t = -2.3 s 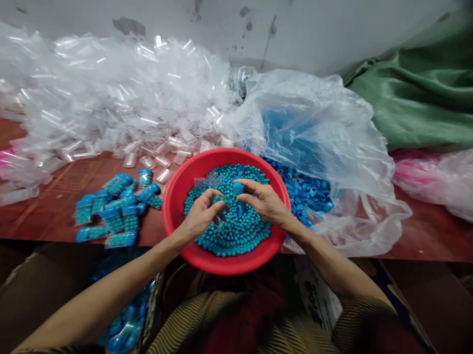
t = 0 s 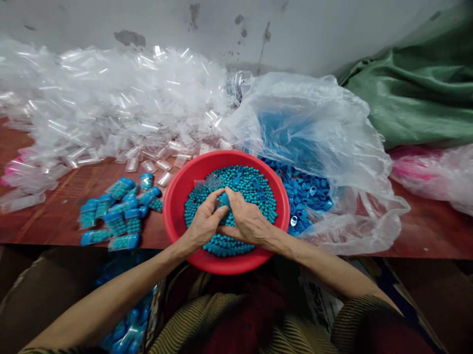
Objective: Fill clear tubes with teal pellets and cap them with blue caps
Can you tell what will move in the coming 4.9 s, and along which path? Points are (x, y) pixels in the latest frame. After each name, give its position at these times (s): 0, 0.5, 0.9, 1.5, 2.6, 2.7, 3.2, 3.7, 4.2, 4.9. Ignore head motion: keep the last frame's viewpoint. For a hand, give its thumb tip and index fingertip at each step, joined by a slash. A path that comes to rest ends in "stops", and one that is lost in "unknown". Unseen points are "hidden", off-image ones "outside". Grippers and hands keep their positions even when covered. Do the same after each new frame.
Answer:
clear plastic tube: (222, 210) (222, 214) (220, 207) (199, 200) hidden hidden hidden hidden hidden hidden
blue cap: (224, 200) (220, 201) (218, 194) (202, 189) hidden hidden hidden hidden hidden hidden
clear plastic tube: hidden hidden hidden hidden (220, 214) (217, 207) (223, 207) (232, 198) (230, 201) (230, 203)
left hand: (231, 206)/(228, 190) (233, 203)/(227, 200) (229, 197)/(226, 189) (205, 192)/(206, 184) (210, 208)/(208, 202) (220, 205)/(218, 204) (224, 212)/(223, 208) (241, 196)/(234, 194) (237, 198)/(232, 195) (239, 202)/(233, 198)
right hand: (215, 228)/(221, 187) (218, 226)/(218, 196) (213, 221)/(214, 186) (213, 212)/(208, 183) (221, 211)/(221, 206) (218, 205)/(219, 200) (242, 196)/(239, 193) (244, 211)/(241, 215) (245, 207)/(244, 208) (239, 205)/(232, 191)

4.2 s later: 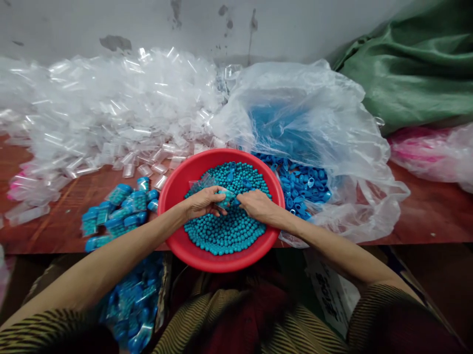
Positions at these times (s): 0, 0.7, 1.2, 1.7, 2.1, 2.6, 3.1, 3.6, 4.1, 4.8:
clear plastic tube: (224, 200) (223, 202) (223, 204) (223, 204) (222, 201) (219, 203) (221, 206) stops
blue cap: (235, 202) (230, 195) (227, 195) (227, 195) (224, 192) (222, 194) (225, 197) (227, 201) (225, 202) (222, 200)
left hand: (230, 197)/(226, 194) (231, 201)/(226, 197) (233, 202)/(226, 192) (230, 202)/(224, 188) (230, 199)/(227, 189) (228, 196)/(223, 189) (227, 199)/(222, 194) (233, 209)/(228, 193) (232, 205)/(227, 195) (228, 204)/(222, 194)
right hand: (240, 204)/(240, 205) (232, 203)/(225, 190) (233, 196)/(222, 189) (232, 197)/(221, 191) (231, 196)/(223, 191) (231, 202)/(226, 198) (234, 196)/(226, 194) (235, 199)/(234, 206) (234, 202)/(231, 206) (232, 196)/(224, 186)

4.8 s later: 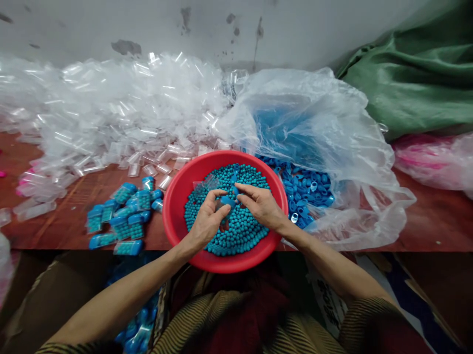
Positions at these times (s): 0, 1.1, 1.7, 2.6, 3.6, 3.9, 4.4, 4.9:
clear plastic tube: (225, 210) (228, 212) (225, 217) (216, 210) (128, 191) (132, 196) stops
blue cap: (226, 201) (227, 200) (222, 205) (219, 204) (136, 187) (139, 193) (142, 194) (142, 194)
clear plastic tube: hidden hidden hidden hidden (212, 180) (214, 184) (212, 195) (216, 194)
left hand: (233, 204)/(227, 195) (238, 202)/(232, 197) (236, 208)/(230, 204) (225, 211)/(223, 204) (141, 192)/(135, 182) (143, 192)/(139, 185) (215, 193)/(215, 187) (219, 199)/(220, 189)
right hand: (237, 197)/(229, 187) (219, 226)/(223, 194) (220, 233)/(219, 193) (225, 204)/(227, 207) (213, 183)/(216, 178) (220, 187)/(219, 185) (217, 198)/(222, 193) (224, 202)/(225, 197)

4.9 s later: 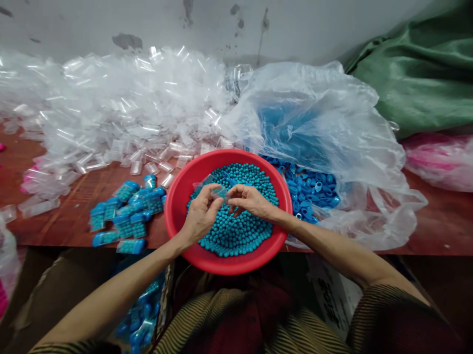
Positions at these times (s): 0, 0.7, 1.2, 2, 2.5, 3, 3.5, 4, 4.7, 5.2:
clear plastic tube: (220, 194) (229, 210) (244, 194) (238, 204) (223, 210) (224, 206) (223, 209) (223, 208) (218, 209) (222, 206)
blue cap: hidden hidden hidden (249, 186) (241, 186) (230, 198) (227, 201) (226, 198) (220, 200) (226, 197)
left hand: (222, 199)/(223, 189) (235, 213)/(231, 211) (250, 196)/(246, 192) (241, 207)/(237, 206) (230, 206)/(224, 205) (230, 208)/(226, 204) (231, 208)/(230, 197) (230, 206)/(227, 190) (225, 201)/(223, 193) (229, 204)/(225, 195)
right hand: (227, 202)/(228, 197) (250, 190)/(248, 189) (256, 193)/(251, 189) (255, 196)/(250, 198) (241, 192)/(241, 190) (232, 200)/(227, 197) (234, 200)/(232, 202) (231, 198)/(232, 205) (230, 204)/(224, 204) (227, 206)/(226, 199)

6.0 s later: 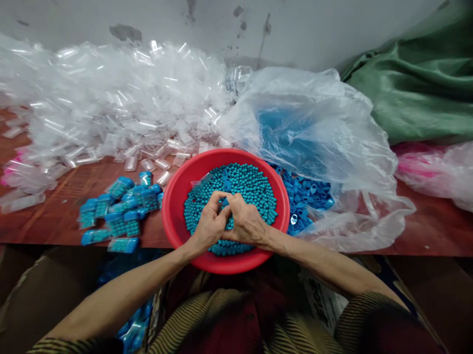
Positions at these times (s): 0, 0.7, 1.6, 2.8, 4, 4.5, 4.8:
clear plastic tube: (225, 215) (113, 189) hidden hidden hidden hidden hidden
blue cap: (223, 203) (123, 182) hidden hidden hidden hidden hidden
clear plastic tube: hidden (200, 183) (219, 215) (245, 198) (228, 217) (238, 206) (209, 197)
left hand: (233, 206)/(231, 201) (126, 184)/(107, 167) (225, 216)/(223, 217) (253, 199)/(250, 196) (238, 214)/(233, 213) (241, 201)/(241, 199) (213, 191)/(213, 189)
right hand: (217, 228)/(221, 198) (207, 179)/(203, 181) (242, 195)/(239, 195) (258, 179)/(254, 179) (244, 192)/(241, 193) (250, 195)/(245, 198) (235, 189)/(242, 199)

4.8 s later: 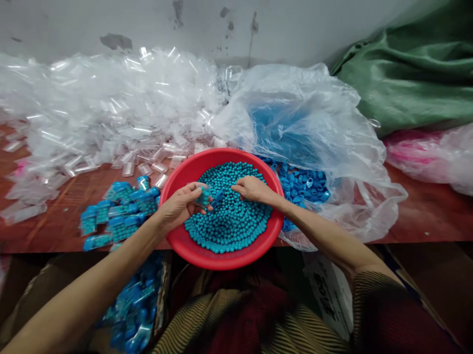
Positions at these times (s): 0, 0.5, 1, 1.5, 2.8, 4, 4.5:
clear plastic tube: (204, 197) (201, 205) (205, 205) (214, 207) (216, 210) (218, 214) (214, 207)
blue cap: (219, 198) (209, 204) (194, 199) (203, 200) (212, 201) (213, 204) (210, 196)
left hand: (207, 190)/(208, 188) (207, 198)/(205, 199) (214, 203)/(210, 202) (221, 208)/(220, 199) (224, 212)/(225, 195) (226, 221)/(229, 198) (222, 209)/(222, 195)
right hand: (231, 187)/(238, 197) (217, 212)/(215, 207) (215, 190)/(213, 192) (221, 198)/(215, 194) (223, 204)/(221, 203) (227, 212)/(226, 219) (225, 204)/(217, 200)

